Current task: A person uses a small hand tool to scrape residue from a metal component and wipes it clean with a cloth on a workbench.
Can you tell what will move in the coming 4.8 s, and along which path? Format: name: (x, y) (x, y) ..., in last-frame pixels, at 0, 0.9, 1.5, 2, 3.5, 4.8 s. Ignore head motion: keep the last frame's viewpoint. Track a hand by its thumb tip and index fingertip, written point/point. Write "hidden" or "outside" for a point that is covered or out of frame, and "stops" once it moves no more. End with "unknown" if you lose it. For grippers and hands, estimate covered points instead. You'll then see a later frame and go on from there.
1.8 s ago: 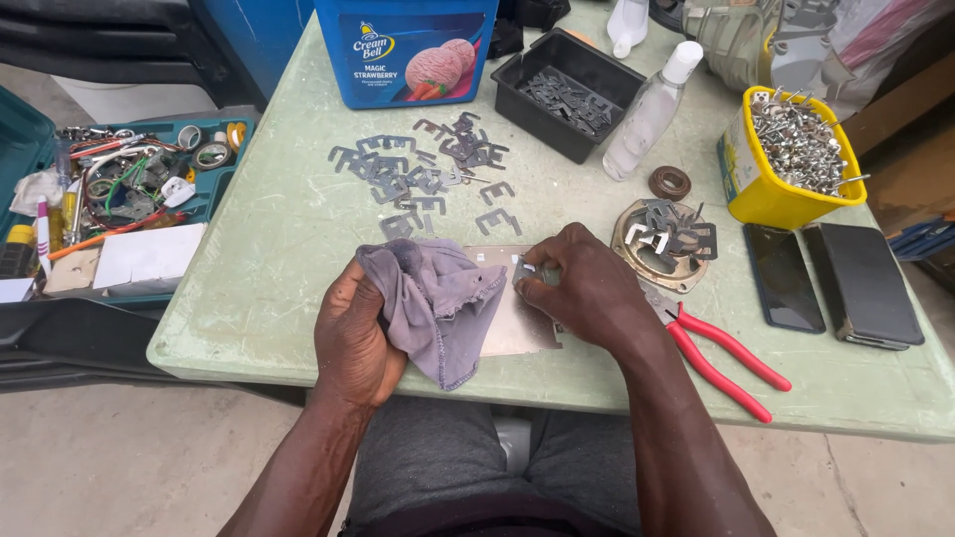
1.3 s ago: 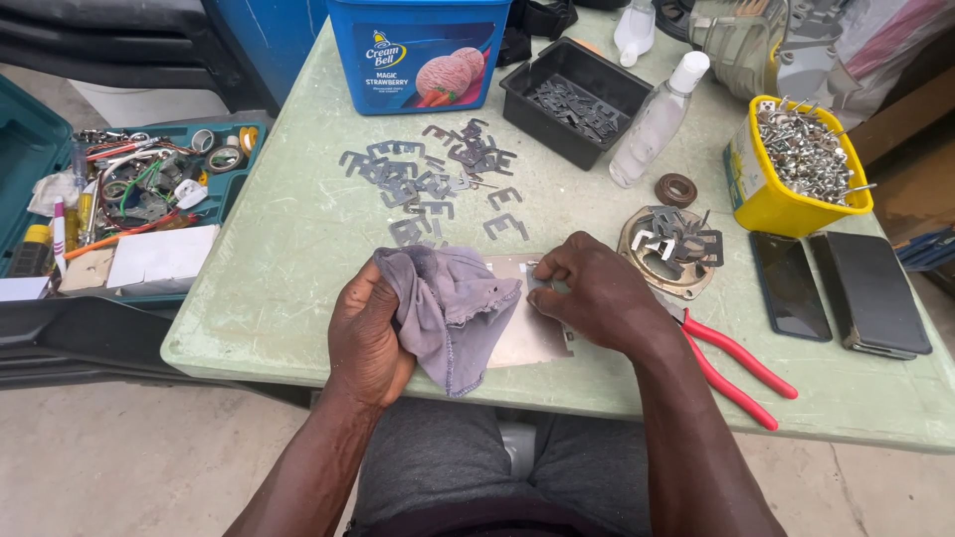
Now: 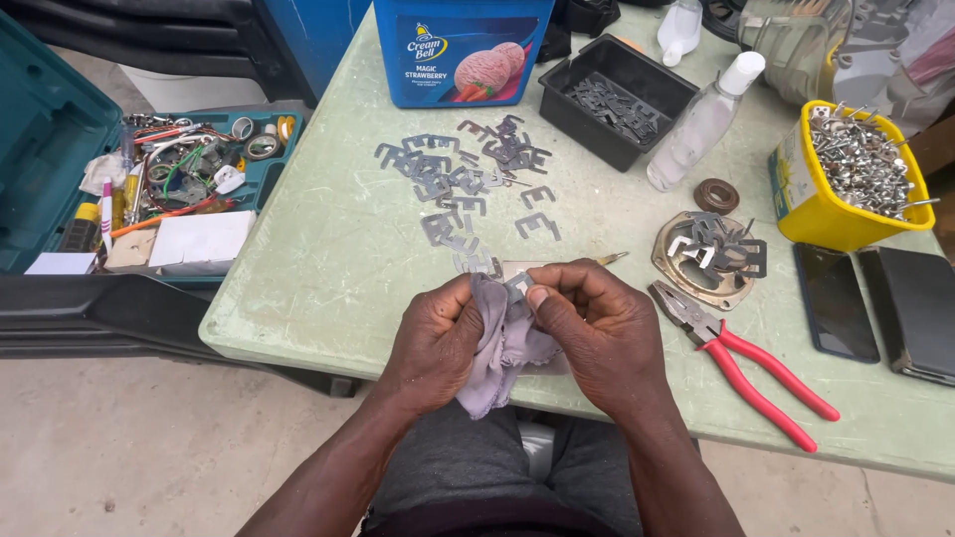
purple-grey cloth: (497, 346) (495, 356) (495, 354) (502, 357) (502, 364) (507, 371)
left hand: (493, 286)/(506, 324) (513, 310)/(516, 324) (512, 324)/(521, 287) (494, 316)/(509, 254) (514, 307)/(510, 326) (512, 303)/(510, 339)
right hand: (531, 294)/(528, 276) (533, 321)/(524, 290) (545, 315)/(546, 298) (536, 318)/(538, 302) (532, 326)/(524, 321) (534, 335)/(539, 348)

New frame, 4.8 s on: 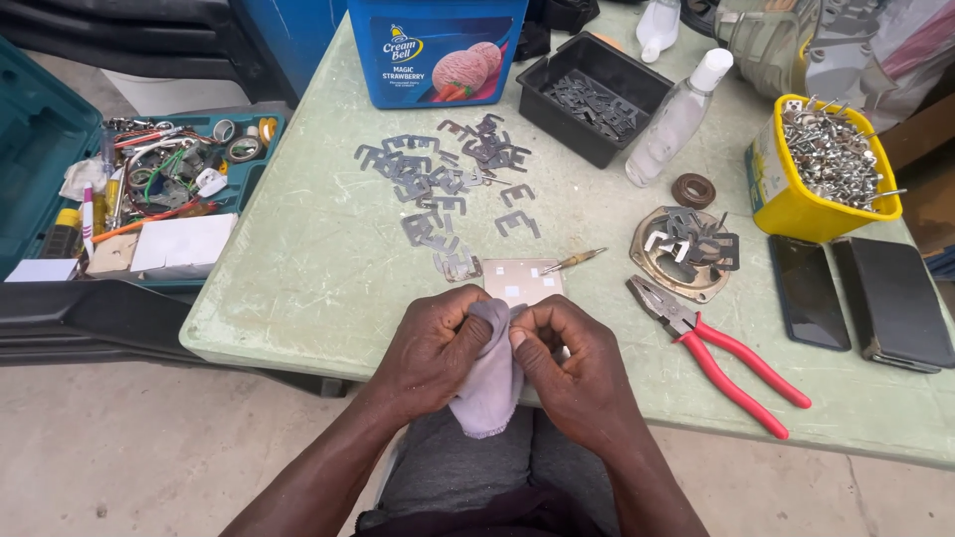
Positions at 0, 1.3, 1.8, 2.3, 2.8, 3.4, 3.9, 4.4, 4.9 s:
purple-grey cloth: (488, 370) (449, 335) (407, 324) (394, 325) (397, 321) (403, 324) (403, 323) (463, 345) (478, 346)
E-shaped metal lamination: hidden hidden hidden hidden hidden (446, 238) (448, 229) (474, 276) (511, 285)
left hand: (492, 303)/(491, 338) (407, 269)/(429, 274) (357, 288)/(398, 280) (343, 274)/(377, 292) (347, 265)/(368, 277) (351, 254)/(370, 279) (352, 256)/(370, 280) (478, 300)/(492, 292) (503, 328)/(509, 288)
right hand: (514, 333)/(520, 346) (776, 223)/(776, 226) (775, 202)/(775, 193) (469, 200)/(465, 190) (457, 244)/(460, 231) (451, 251)/(438, 234) (459, 238)/(455, 227) (487, 277)/(481, 265) (527, 279)/(524, 269)

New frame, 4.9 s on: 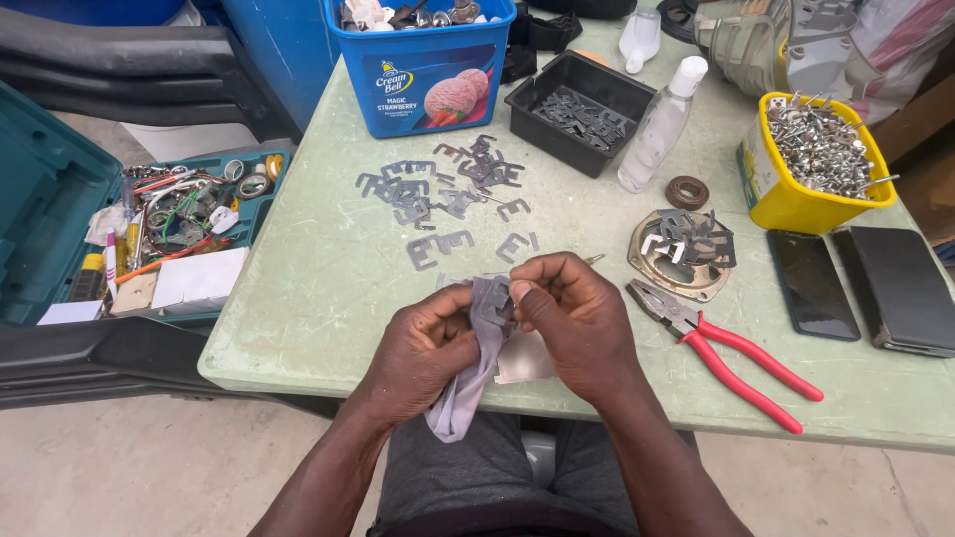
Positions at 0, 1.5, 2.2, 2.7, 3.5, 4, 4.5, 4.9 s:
E-shaped metal lamination: (503, 294) (509, 312) (508, 317) (502, 315) (514, 319) (519, 316) (523, 294) (522, 299)
left hand: (498, 336)/(502, 297) (491, 317)/(496, 320) (472, 314)/(484, 330) (452, 304)/(492, 323) (495, 326)/(501, 322) (481, 318)/(504, 288) (482, 313)/(498, 283) (493, 325)/(504, 286)
right hand: (517, 287)/(514, 278) (524, 317)/(513, 298) (519, 325)/(507, 310) (526, 322)/(518, 307) (522, 325)/(520, 319) (535, 314)/(529, 308) (546, 300)/(555, 277) (544, 307)/(544, 271)

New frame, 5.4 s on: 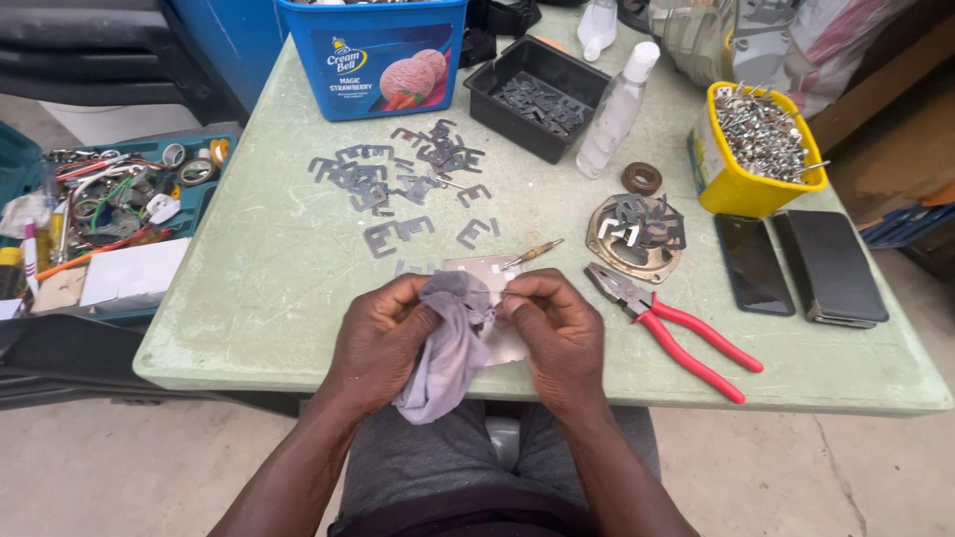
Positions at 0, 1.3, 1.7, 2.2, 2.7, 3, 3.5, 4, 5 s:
purple-grey cloth: (446, 346) (337, 325) (352, 323) (395, 322) (419, 340) (420, 348) stops
E-shaped metal lamination: (413, 227) (401, 222) (409, 222) (458, 275) (449, 278) (443, 287) (431, 290) stops
left hand: (448, 303)/(460, 293) (282, 284)/(282, 297) (312, 276)/(330, 283) (389, 280)/(404, 288) (432, 308)/(438, 297) (426, 293)/(425, 313) (431, 297)/(434, 308) (441, 295)/(433, 304) (442, 298)/(443, 286)
right hand: (506, 300)/(510, 288) (409, 224)/(404, 214) (425, 225)/(421, 219) (474, 288)/(469, 258) (465, 290)/(460, 271) (457, 295)/(451, 270) (451, 300)/(438, 310) (451, 302)/(443, 311) (463, 307)/(442, 303)

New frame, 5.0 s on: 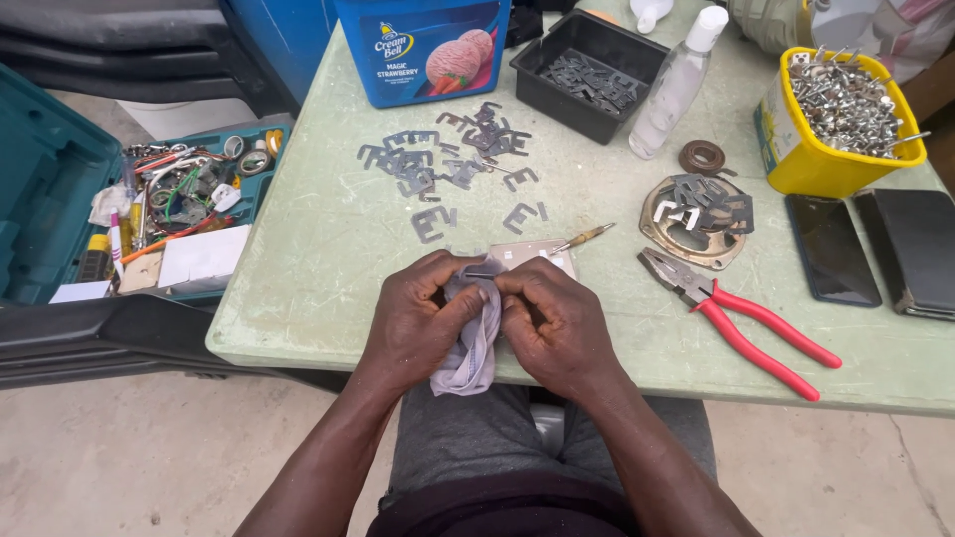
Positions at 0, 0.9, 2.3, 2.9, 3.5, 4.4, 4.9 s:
purple-grey cloth: (472, 336) (476, 340) (366, 285) (374, 287) (384, 287) (443, 303) (476, 342)
E-shaped metal lamination: (430, 222) (430, 222) (430, 222) (430, 221) (438, 219) (480, 240) (482, 265)
left hand: (492, 284)/(493, 272) (487, 291)/(480, 319) (344, 251)/(384, 243) (330, 255)/(370, 248) (330, 244)/(366, 239) (432, 262)/(456, 283) (488, 297)/(496, 283)
right hand: (514, 293)/(492, 289) (502, 298)/(501, 288) (490, 257)/(480, 244) (441, 223)/(446, 212) (444, 227)/(452, 216) (491, 257)/(494, 226) (492, 268)/(497, 258)

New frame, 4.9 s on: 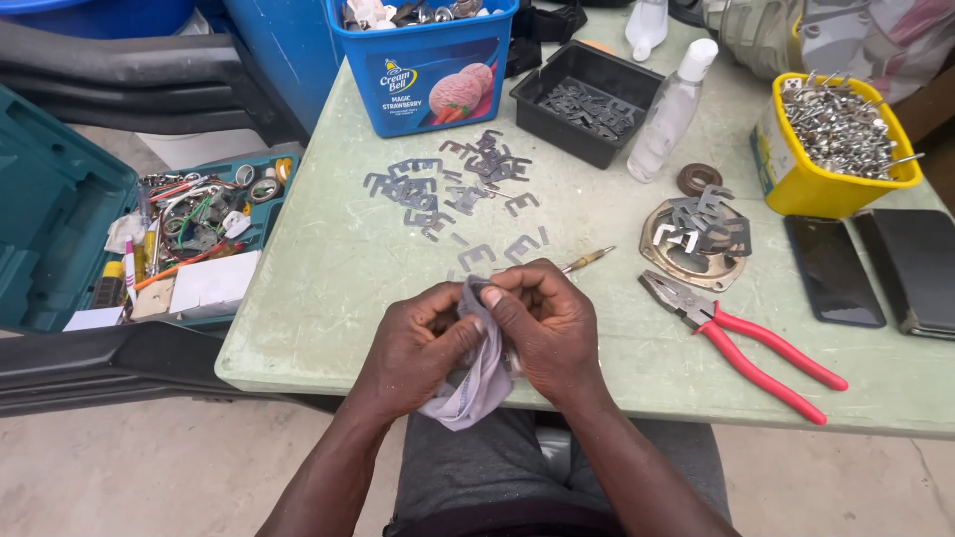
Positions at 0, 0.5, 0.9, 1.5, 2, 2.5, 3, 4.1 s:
purple-grey cloth: (475, 365) (463, 361) (457, 363) (452, 347) (452, 357) stops
left hand: (486, 320)/(494, 306) (465, 297)/(477, 322) (460, 297)/(452, 336) (442, 323)/(463, 267) (450, 302)/(478, 274) (477, 312)/(482, 305) (470, 306)/(479, 328) (467, 293)/(478, 308)
right hand: (490, 292)/(495, 282) (484, 305)/(476, 295) (482, 313)/(467, 298) (484, 302)/(481, 292) (489, 305)/(483, 298) (508, 290)/(509, 291) (501, 303)/(506, 288) (488, 306)/(488, 286)

